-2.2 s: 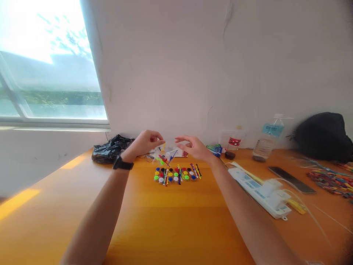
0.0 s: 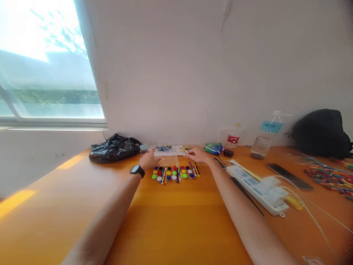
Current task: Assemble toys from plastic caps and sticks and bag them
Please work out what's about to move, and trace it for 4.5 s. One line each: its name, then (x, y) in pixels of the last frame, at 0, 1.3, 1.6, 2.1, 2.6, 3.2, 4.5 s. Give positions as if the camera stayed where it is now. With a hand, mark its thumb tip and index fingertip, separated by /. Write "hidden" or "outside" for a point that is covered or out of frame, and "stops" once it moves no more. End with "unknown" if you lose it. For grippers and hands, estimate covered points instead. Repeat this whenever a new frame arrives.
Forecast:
empty clear plastic bag: (168, 161) (169, 142) (171, 140) (172, 140) (172, 138) (175, 136) (171, 134)
left hand: (159, 159)/(155, 153) (167, 137)/(165, 141) (166, 137)/(165, 138) (167, 135)/(167, 140) (164, 133)/(163, 142) (165, 136)/(165, 137) (164, 128)/(165, 129)
right hand: (186, 156)/(190, 160) (178, 140)/(178, 136) (181, 137)/(180, 132) (181, 138)/(181, 127) (185, 134)/(185, 126) (187, 132)/(184, 133) (182, 128)/(180, 128)

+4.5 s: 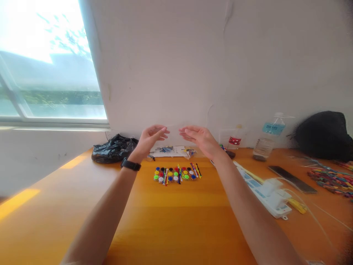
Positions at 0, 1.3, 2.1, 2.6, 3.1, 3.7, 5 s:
empty clear plastic bag: (174, 135) (175, 136) (169, 155) (175, 154) (171, 150) (171, 148) (141, 157)
left hand: (166, 129)/(167, 130) (163, 125)/(170, 128) (173, 170)/(183, 161) (180, 174)/(182, 168) unknown
right hand: (185, 130)/(182, 130) (183, 141)/(170, 132) (178, 160)/(168, 158) (178, 186)/(172, 177) (184, 152)/(175, 149) (187, 137)/(184, 137) (159, 174)/(156, 176)

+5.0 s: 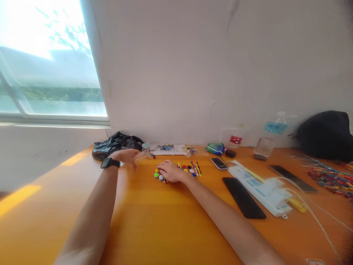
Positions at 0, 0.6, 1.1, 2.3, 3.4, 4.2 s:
empty clear plastic bag: (141, 155) (134, 170) stops
blue plastic cap: (157, 166) (157, 166) (156, 165) (157, 151) (163, 150) (167, 150)
left hand: (138, 170)/(144, 155) (152, 160)/(154, 158) (156, 167)/(156, 164) (161, 142)/(162, 150) (167, 152)/(168, 151) (169, 154)/(170, 150)
right hand: (159, 172)/(157, 174) (165, 169)/(160, 172) (166, 172)/(161, 174) (165, 152)/(165, 153) (167, 149)/(165, 150) (171, 151)/(169, 153)

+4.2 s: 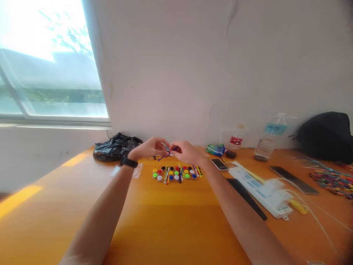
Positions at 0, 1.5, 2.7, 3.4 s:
blue plastic cap: (168, 152) (190, 219) stops
blue plastic stick: (167, 154) (191, 221) stops
green plastic cap: (155, 175) (154, 174) (164, 155) (166, 151)
left hand: (170, 155)/(171, 151) (156, 177)/(154, 175) (167, 153)/(167, 155) (167, 155)/(168, 153)
right hand: (172, 152)/(170, 154) (169, 172)/(167, 174) (167, 153)/(166, 153) (169, 152)/(168, 153)

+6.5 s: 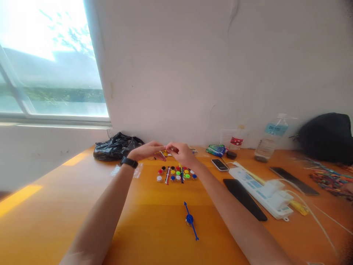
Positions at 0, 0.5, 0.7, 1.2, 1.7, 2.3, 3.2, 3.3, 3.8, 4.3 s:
yellow plastic cap: (165, 154) (165, 150) (166, 149) (178, 163) (208, 193) stops
yellow plastic stick: (167, 155) (166, 152) (167, 149) (177, 164) (208, 194) stops
white plastic cap: (159, 178) (159, 178) (159, 178) (159, 178) (160, 178) (157, 181) (165, 165) (165, 165) (166, 163) (170, 159)
white plastic stick: (168, 175) (168, 175) (168, 175) (168, 175) (168, 175) (163, 175) (163, 166) (162, 166) (165, 165) (171, 158)
left hand: (169, 148)/(169, 153) (166, 147)/(166, 150) (168, 147)/(169, 148) (167, 160)/(165, 161) (159, 179)/(160, 176) (157, 184)/(157, 181) (167, 166)/(167, 168) (168, 165)/(167, 168) (168, 164)/(168, 165) (173, 163)/(172, 160)
right hand: (168, 150)/(167, 152) (168, 149)/(165, 150) (169, 146)/(169, 148) (182, 159)/(179, 160) (183, 169)/(178, 170) (170, 175)/(169, 176) (171, 165)/(170, 166) (170, 165)/(169, 165) (170, 164)/(170, 165) (178, 159)/(175, 159)

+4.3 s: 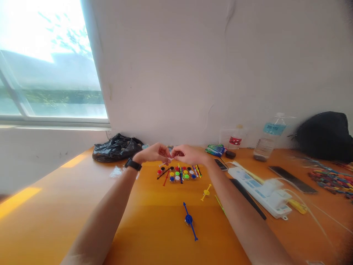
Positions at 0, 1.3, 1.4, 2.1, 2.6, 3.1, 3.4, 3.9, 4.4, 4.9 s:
white plastic cap: (168, 160) hidden hidden (216, 210) stops
white plastic stick: (169, 159) hidden hidden (214, 209) stops
red plastic cap: (159, 172) (155, 159) (156, 160) (162, 154) (163, 153) (165, 151) (168, 150) (207, 199) stops
red plastic stick: (166, 178) (159, 174) (159, 171) (161, 158) (163, 153) (165, 152) (168, 151) (208, 201) stops
black plastic cap: (163, 169) (163, 169) (163, 169) (163, 169) (163, 169) (163, 169) (163, 169) (161, 169) (160, 170) (163, 158)
black plastic stick: (163, 174) (163, 174) (163, 174) (163, 174) (163, 174) (163, 174) (163, 174) (163, 174) (163, 172) (158, 162)
left hand: (171, 164)/(171, 161) (155, 168)/(159, 162) (155, 166)/(159, 161) (163, 155)/(165, 154) (166, 151)/(166, 153) (167, 154)/(166, 152) (171, 154)/(171, 151) (162, 174)/(164, 170) (161, 174)/(162, 172) (167, 160)/(165, 161)
right hand: (176, 159)/(173, 160) (167, 175)/(164, 175) (165, 173)/(163, 172) (165, 156)/(163, 157) (166, 152)/(167, 153) (167, 152)/(169, 154) (171, 151)/(170, 153) (196, 179)/(194, 178) (182, 167)/(177, 165) (173, 157)/(172, 158)

